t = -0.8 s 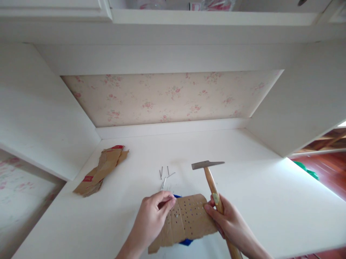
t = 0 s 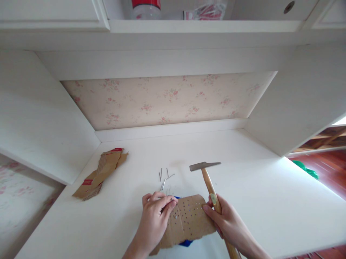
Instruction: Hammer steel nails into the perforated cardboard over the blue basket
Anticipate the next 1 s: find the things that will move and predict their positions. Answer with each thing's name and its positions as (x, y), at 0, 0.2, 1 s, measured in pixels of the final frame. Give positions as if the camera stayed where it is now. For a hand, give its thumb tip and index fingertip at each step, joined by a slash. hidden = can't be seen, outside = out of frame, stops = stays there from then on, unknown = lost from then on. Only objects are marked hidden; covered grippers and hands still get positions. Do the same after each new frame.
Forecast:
left hand: (176, 201)/(179, 199) (175, 201)/(178, 203) (181, 202)/(183, 208)

